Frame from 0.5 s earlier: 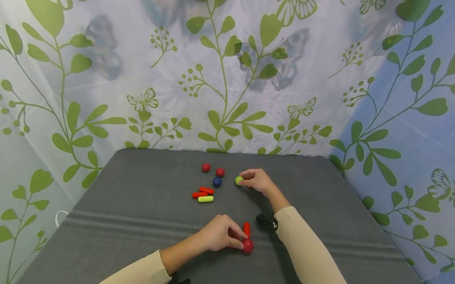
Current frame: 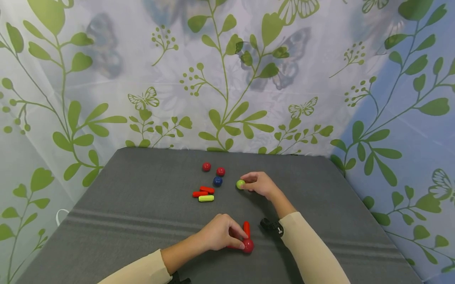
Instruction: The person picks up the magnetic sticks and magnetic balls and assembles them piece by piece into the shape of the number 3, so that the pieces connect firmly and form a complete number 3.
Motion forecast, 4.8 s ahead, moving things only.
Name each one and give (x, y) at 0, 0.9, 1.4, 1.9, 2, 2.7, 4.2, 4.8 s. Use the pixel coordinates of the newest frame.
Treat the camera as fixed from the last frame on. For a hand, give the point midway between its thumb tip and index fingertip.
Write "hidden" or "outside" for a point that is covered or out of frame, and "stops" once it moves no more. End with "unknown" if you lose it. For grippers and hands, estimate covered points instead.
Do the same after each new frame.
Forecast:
green magnetic ball: (240, 185) (247, 204) (248, 211) (247, 215) stops
left hand: (249, 245) (249, 246) (249, 246) (250, 246) (249, 246) (248, 246) (206, 190) (203, 194)
right hand: (243, 183) (250, 204) (252, 212) (251, 217) stops

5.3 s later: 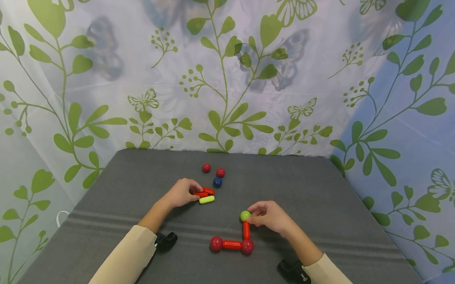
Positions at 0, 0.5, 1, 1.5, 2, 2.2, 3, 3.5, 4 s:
red magnetic stick: (200, 194) (200, 193) (204, 191) (219, 196) (231, 201) (232, 201) (239, 197) (242, 199) (243, 201)
left hand: (203, 196) (203, 194) (207, 193) (223, 198) (235, 200) (236, 199) (244, 194) (246, 196) (247, 198)

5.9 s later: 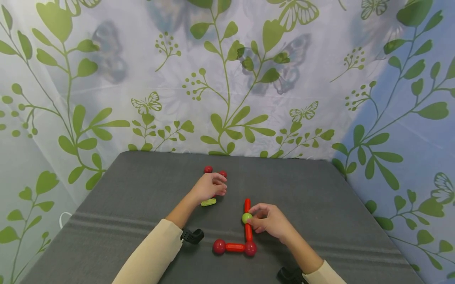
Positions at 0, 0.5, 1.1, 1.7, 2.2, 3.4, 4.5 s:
blue magnetic ball: (219, 184) (219, 184) (219, 184) (220, 185) (223, 182) (241, 191) (243, 194)
left hand: (229, 185) (217, 179) (224, 184) (224, 186) (227, 183) (246, 191) (247, 195)

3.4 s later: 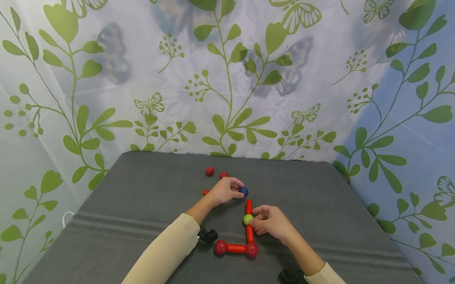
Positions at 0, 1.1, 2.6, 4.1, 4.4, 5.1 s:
left hand: (247, 193) (249, 196) (247, 195) (216, 206) (215, 206) (221, 203)

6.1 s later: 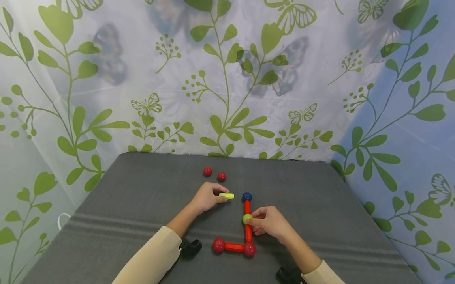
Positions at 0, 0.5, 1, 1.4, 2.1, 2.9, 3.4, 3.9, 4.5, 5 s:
yellow-green magnetic stick: (226, 196) (232, 193) (234, 194) stops
left hand: (231, 197) (236, 195) (238, 196) (240, 196) (240, 196) (239, 196) (232, 188) (210, 168) stops

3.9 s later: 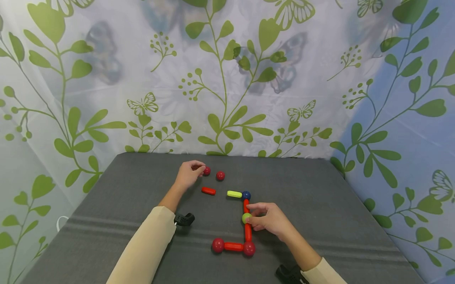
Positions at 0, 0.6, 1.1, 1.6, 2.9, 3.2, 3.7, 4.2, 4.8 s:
red magnetic ball: (206, 170) (207, 171) (206, 170) (205, 170) (217, 191) (218, 195) stops
left hand: (208, 168) (209, 169) (210, 170) (209, 170) (221, 192) (222, 196) (223, 195) (225, 196) (211, 188)

